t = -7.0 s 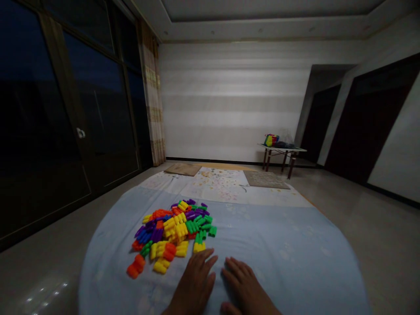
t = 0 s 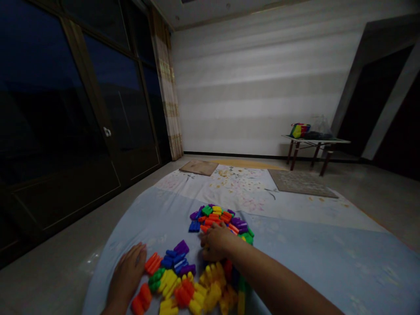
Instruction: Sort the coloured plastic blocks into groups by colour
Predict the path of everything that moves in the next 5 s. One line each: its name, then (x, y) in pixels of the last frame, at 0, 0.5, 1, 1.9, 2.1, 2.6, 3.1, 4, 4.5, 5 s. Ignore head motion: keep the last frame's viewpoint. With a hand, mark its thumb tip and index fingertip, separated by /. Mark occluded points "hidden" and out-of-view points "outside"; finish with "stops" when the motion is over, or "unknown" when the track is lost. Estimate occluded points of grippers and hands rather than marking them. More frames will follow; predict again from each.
pile of coloured plastic blocks: (205, 261) (213, 260) (222, 256) (232, 252) (228, 249) (231, 244) (233, 247) (232, 239) (222, 241) (226, 251)
left hand: (143, 258)/(148, 250) (139, 259)/(145, 246) (139, 259)/(146, 246) (150, 256)/(145, 244) (156, 244)/(152, 236) (204, 206)/(202, 203) (211, 208)/(213, 206) (265, 225)/(262, 222) (292, 262)/(287, 246) (254, 239)/(252, 226)
right hand: (204, 257)/(202, 248) (184, 275)/(185, 251) (157, 304)/(162, 270) outside/(191, 304) (242, 269)/(235, 256) (280, 245)/(275, 241) (277, 245)/(272, 241) (281, 242)/(275, 238) (297, 243)/(286, 237) (294, 243)/(283, 236)

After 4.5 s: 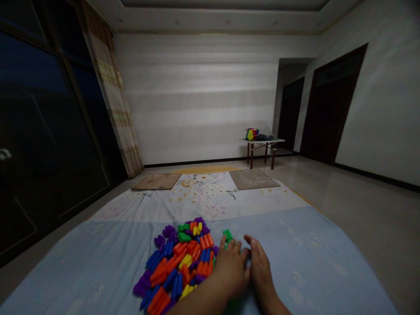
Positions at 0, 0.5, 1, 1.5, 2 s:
pile of coloured plastic blocks: (184, 267) (186, 281) (183, 296) (184, 298) (177, 295)
left hand: (250, 263)/(246, 247) (212, 254)/(211, 238) outside (169, 290)/(171, 260) (129, 281)/(138, 267)
right hand: (252, 242)/(245, 238) (250, 243)/(242, 238) (222, 271)/(218, 254) outside/(208, 266) outside/(190, 288)

